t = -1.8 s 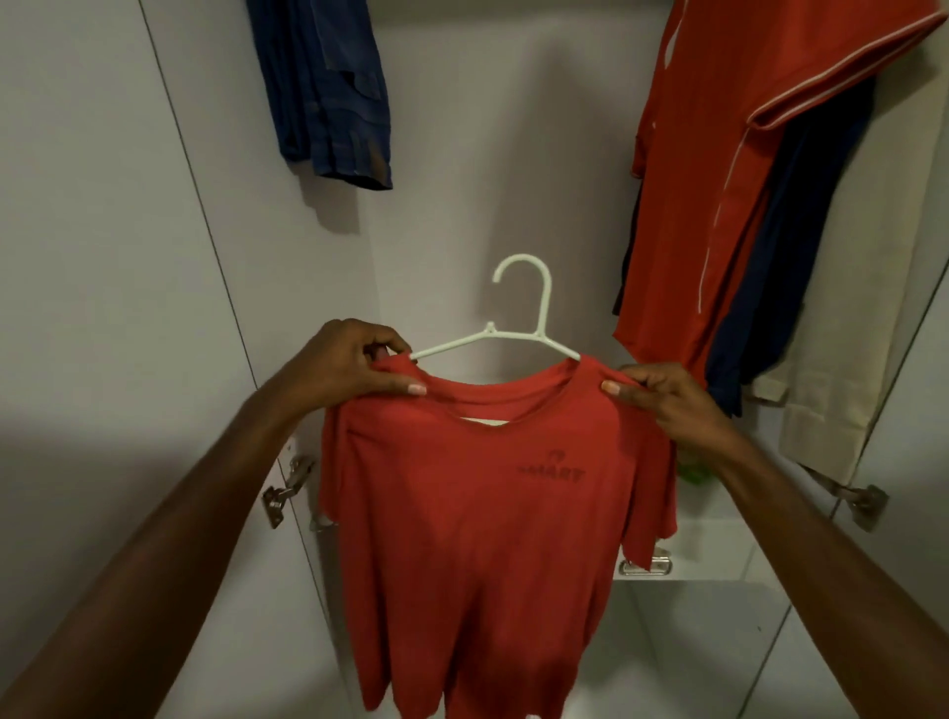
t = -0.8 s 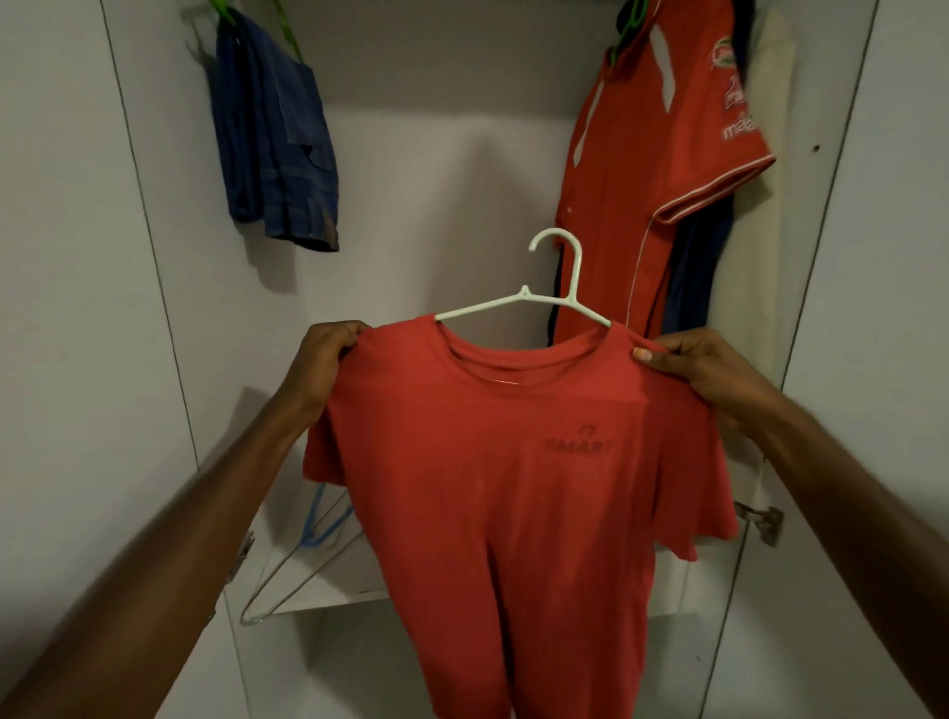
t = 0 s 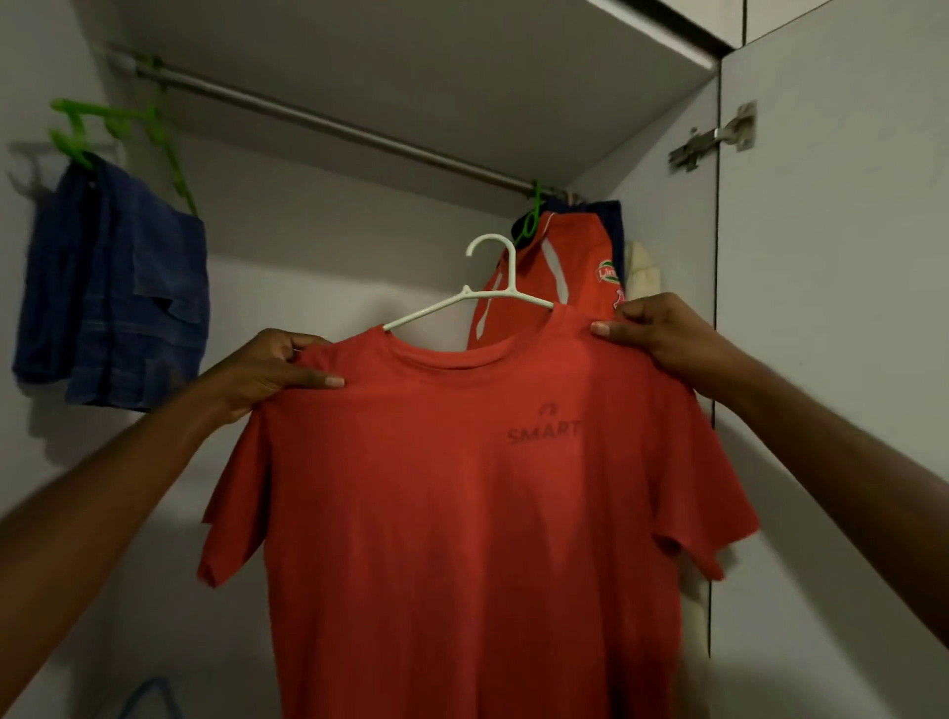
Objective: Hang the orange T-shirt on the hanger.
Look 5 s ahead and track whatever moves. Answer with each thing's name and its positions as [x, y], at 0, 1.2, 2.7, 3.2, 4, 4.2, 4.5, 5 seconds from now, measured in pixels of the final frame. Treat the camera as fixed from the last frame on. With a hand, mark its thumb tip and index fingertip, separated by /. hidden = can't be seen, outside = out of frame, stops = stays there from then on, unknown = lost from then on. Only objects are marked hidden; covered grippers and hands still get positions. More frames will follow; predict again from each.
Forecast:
orange T-shirt: [477, 519] [534, 346] [541, 354] [531, 363] [512, 386] [511, 382] [506, 388] [513, 384]
white plastic hanger: [483, 293] [447, 221] [446, 231] [450, 232] [478, 270] stops
left hand: [338, 383]/[347, 362] [446, 267]/[448, 274] [459, 275]/[467, 272] [447, 300]/[442, 296] [458, 530]/[441, 547] [464, 562]/[458, 592] [488, 577]/[489, 592] [450, 661]/[431, 636]
right hand: [595, 326]/[624, 352] [558, 198]/[586, 216] [559, 210]/[565, 235] [559, 223]/[588, 200] [499, 517]/[529, 539] [509, 566]/[514, 575] [560, 587]/[559, 577] [535, 644]/[526, 601]

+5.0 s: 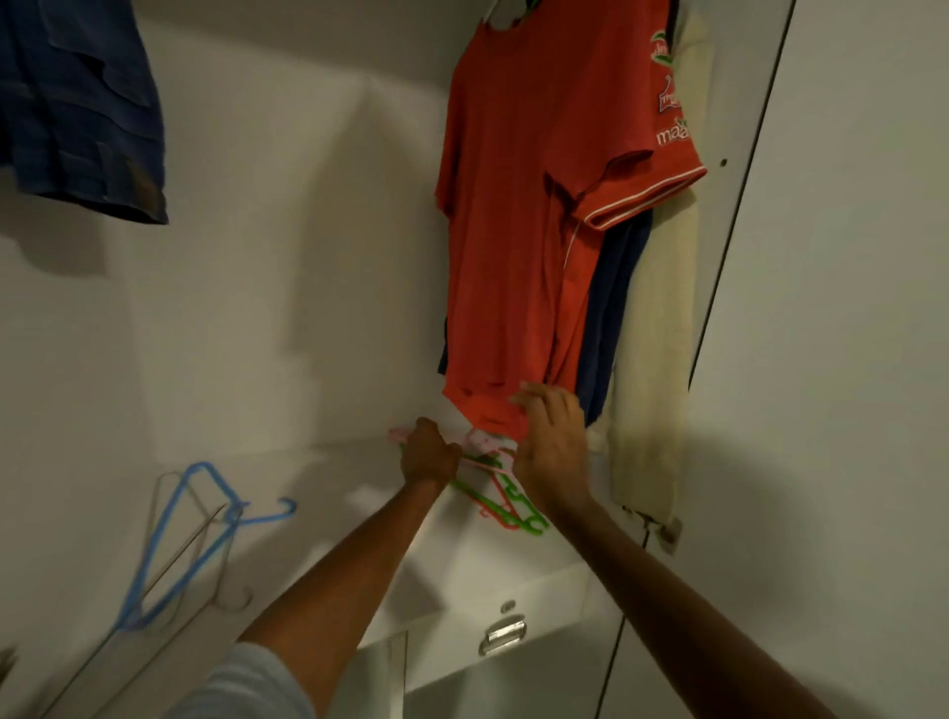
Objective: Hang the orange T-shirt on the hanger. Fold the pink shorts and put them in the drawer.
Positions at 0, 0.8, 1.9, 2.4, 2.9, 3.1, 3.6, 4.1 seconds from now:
left hand: [450, 452]/[433, 435] outside unknown
right hand: [528, 434]/[521, 403] outside/[339, 715] unknown

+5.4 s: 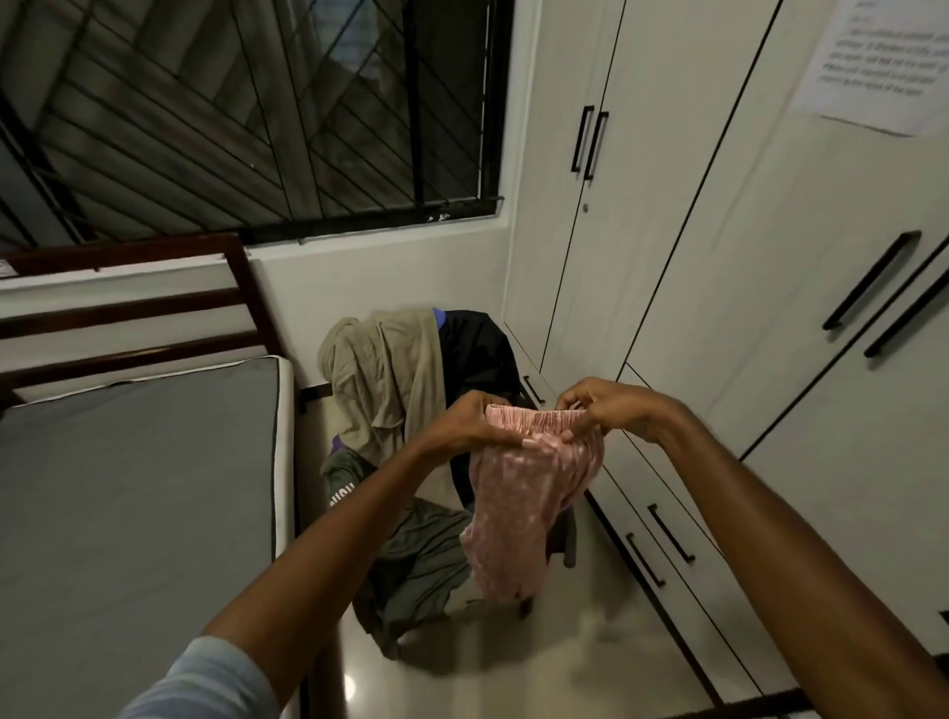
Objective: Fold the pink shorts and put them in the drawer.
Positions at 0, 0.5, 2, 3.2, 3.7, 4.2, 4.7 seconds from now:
pink patterned shorts: [526, 489] [406, 586] [80, 650] outside outside outside outside
left hand: [532, 442]/[516, 437] [350, 501]/[349, 497] outside outside outside outside outside
right hand: [561, 440]/[557, 433] [402, 495]/[399, 485] [95, 695]/[100, 675] [220, 683]/[231, 664] outside outside outside/[305, 705]

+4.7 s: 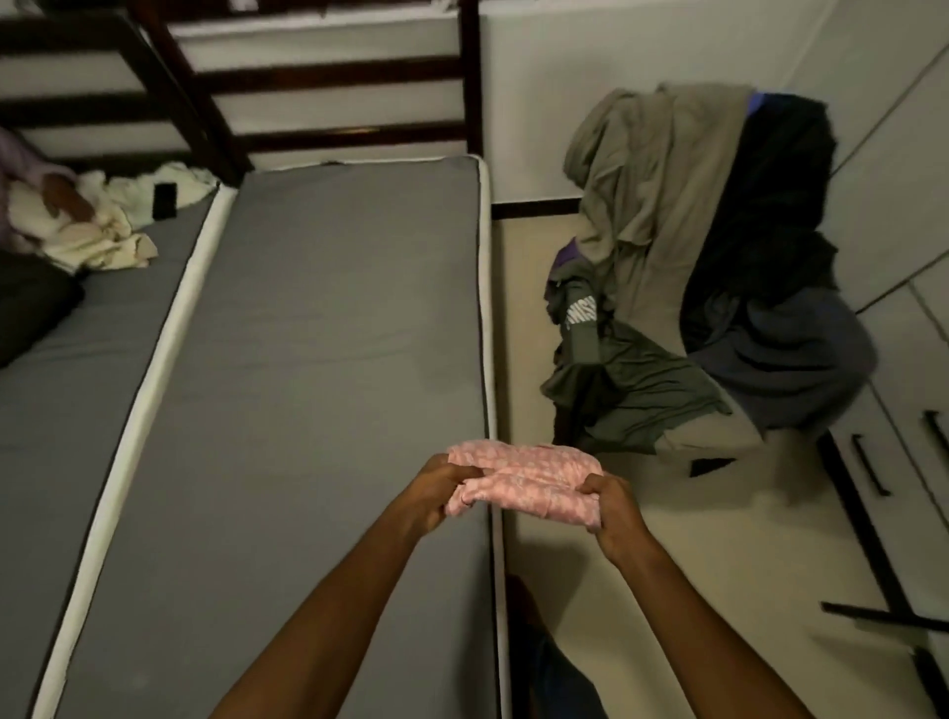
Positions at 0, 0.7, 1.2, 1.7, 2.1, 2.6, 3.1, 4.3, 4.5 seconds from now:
pink patterned shorts: [523, 482] outside hidden hidden hidden hidden hidden hidden hidden
left hand: [490, 487]/[495, 477] outside outside unknown
right hand: [583, 495]/[583, 483] outside unknown

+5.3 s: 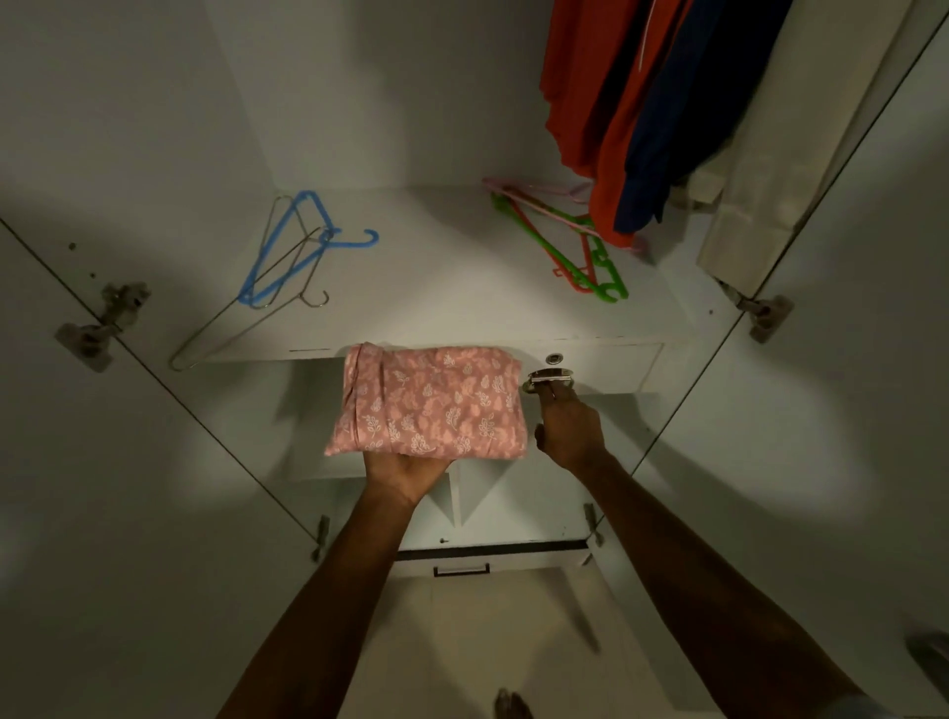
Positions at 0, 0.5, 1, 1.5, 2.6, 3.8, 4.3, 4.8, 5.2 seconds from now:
pink patterned shorts: [430, 402] [428, 411] [385, 440] [399, 468] [519, 466] [569, 451] [571, 453] [573, 508] [573, 508]
white drawer with metal handle: [552, 372] [552, 373] [556, 389] [580, 485] [594, 564] [594, 564] [594, 564] [592, 551] [596, 573]
left hand: [380, 392]/[435, 387] [369, 405]/[427, 392] [318, 431]/[387, 411] [329, 456]/[407, 433] [438, 416]/[507, 416] [519, 472]/[512, 420] [527, 474]/[509, 407] [568, 556]/[521, 487] [561, 649]/[513, 562]
right hand: [546, 439]/[543, 394] [539, 446]/[540, 393] [539, 455]/[542, 399] [553, 562]/[561, 519] [604, 450]/[584, 440] [609, 473]/[615, 407] [605, 482]/[613, 425] [623, 521]/[646, 485] [629, 610]/[665, 554]

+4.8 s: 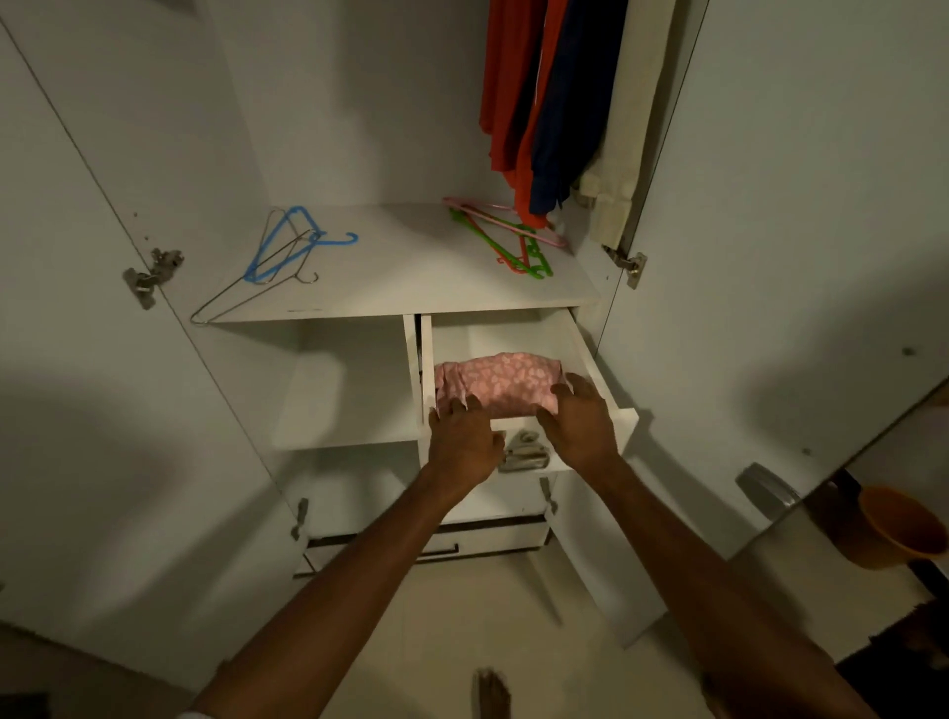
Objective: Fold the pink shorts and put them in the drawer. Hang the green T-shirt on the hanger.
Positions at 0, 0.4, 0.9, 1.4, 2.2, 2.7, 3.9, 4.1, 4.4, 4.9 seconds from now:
white drawer with metal handle: [523, 445] [525, 454] [519, 435] [504, 372] [495, 337] [494, 333] hidden hidden hidden hidden
left hand: [501, 434]/[468, 392] [496, 493]/[460, 434] [491, 478]/[457, 411] [475, 406]/[450, 350] [472, 363]/[446, 317] [457, 365]/[437, 323] outside outside outside outside
right hand: [542, 411]/[559, 388] [546, 471]/[570, 430] [557, 468]/[562, 406] [535, 403]/[541, 348] [516, 374]/[528, 318] [498, 366]/[519, 323] outside outside outside outside

